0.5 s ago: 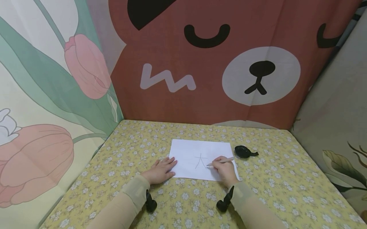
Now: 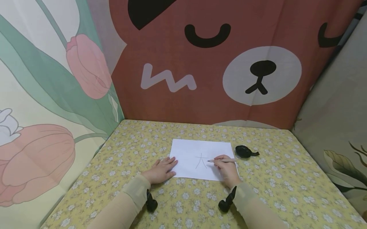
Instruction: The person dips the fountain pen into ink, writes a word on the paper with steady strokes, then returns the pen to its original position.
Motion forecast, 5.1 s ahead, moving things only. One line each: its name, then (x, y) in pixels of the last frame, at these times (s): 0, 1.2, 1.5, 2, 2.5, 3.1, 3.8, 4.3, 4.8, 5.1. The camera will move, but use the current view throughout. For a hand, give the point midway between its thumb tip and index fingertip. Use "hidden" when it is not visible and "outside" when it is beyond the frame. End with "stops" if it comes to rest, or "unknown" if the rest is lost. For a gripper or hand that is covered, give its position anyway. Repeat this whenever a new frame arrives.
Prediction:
pale pink fountain pen: (222, 160) (246, 157) (255, 156) (264, 158) (267, 157) (268, 160) (264, 159) (262, 160) (259, 158) (258, 158)
right hand: (215, 161) (239, 152) (247, 151) (261, 150) (267, 153) (268, 156) (263, 157) (264, 160) (264, 163) (263, 164)

